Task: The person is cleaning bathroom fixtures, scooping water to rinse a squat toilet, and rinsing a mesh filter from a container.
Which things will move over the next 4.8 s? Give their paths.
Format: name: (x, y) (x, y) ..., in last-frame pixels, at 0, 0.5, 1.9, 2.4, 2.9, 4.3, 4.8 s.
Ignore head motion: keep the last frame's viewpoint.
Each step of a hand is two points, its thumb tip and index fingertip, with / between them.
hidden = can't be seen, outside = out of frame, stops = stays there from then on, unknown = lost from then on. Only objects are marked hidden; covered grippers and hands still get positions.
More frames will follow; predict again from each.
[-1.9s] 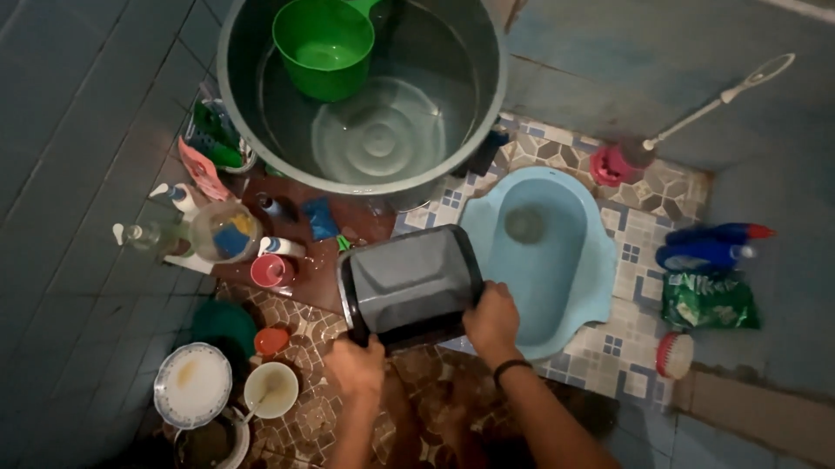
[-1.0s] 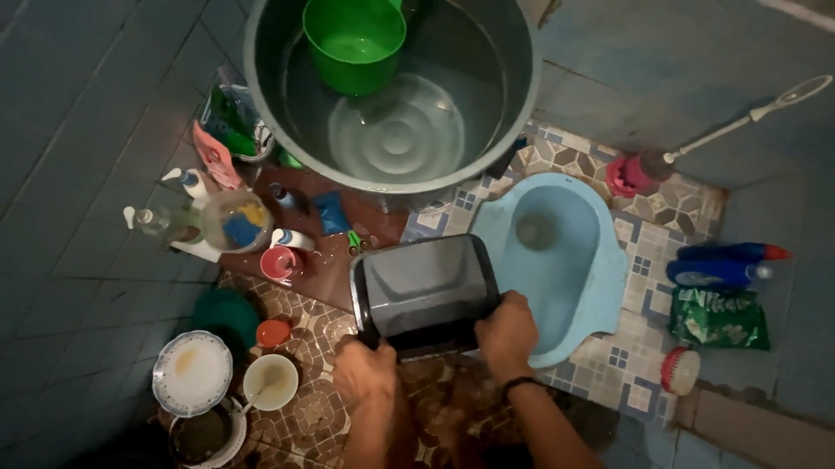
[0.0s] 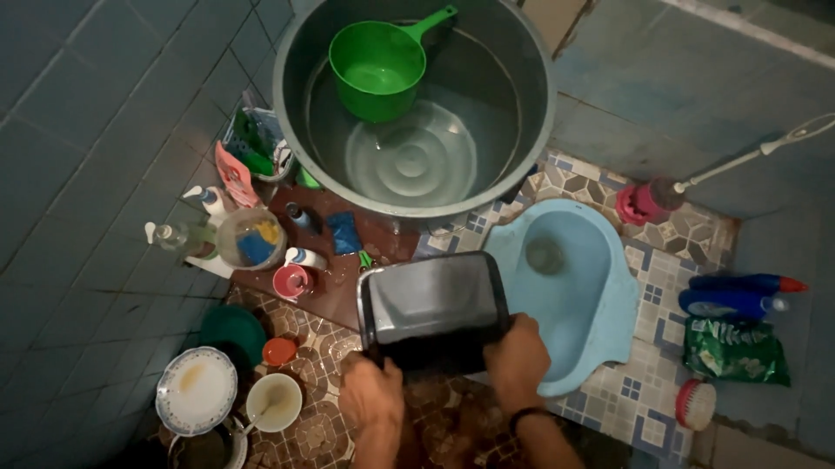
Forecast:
grey and black swing bin lid: (433, 310) (462, 320) hidden hidden (553, 321) (424, 304) (414, 305)
dark grey trash bin body: hidden (373, 319) (436, 376) (451, 344) (425, 328) (364, 341) (411, 364)
left hand: (388, 360)/(363, 366) (407, 376)/(374, 360) (362, 374)/(366, 380) (377, 335)/(391, 348) (379, 312)/(393, 320) (377, 351)/(375, 338) (358, 325)/(370, 324)
right hand: (496, 344)/(510, 326) (527, 366)/(547, 346) unknown

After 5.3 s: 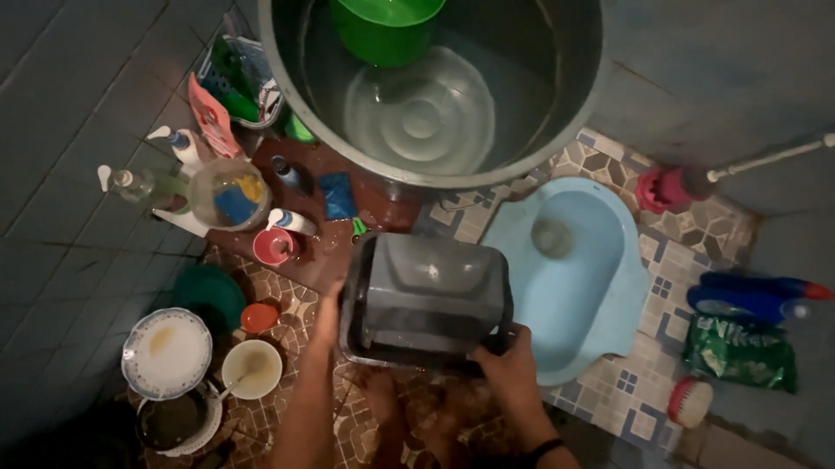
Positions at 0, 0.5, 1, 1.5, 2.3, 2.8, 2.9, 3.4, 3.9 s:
dark grey trash bin body: (404, 345) (413, 346) (421, 342) (421, 342) (421, 342) hidden hidden hidden hidden
left hand: (342, 281)/(363, 282) (337, 286)/(359, 288) (296, 336)/(300, 329) (264, 370)/(271, 344) (215, 393)/(219, 353) (228, 374)/(232, 344) (225, 375)/(235, 342) (134, 408)/(160, 375) outside
right hand: (474, 348)/(507, 326) (472, 349)/(515, 325) (528, 359)/(568, 325) (523, 321)/(505, 312) (443, 138)/(431, 151) (411, 115)/(405, 129) (419, 122)/(407, 136) outside outside

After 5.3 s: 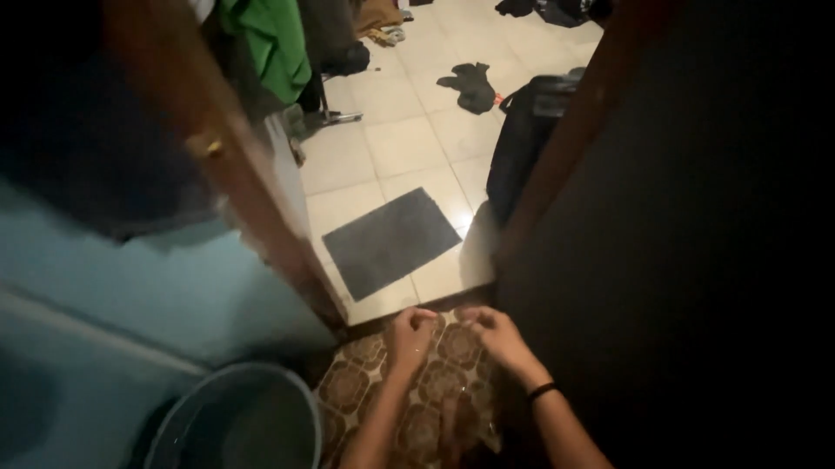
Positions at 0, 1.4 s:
left hand: (432, 316)/(432, 316) (398, 51)/(397, 57)
right hand: (469, 324)/(462, 314) (438, 21)/(436, 27)

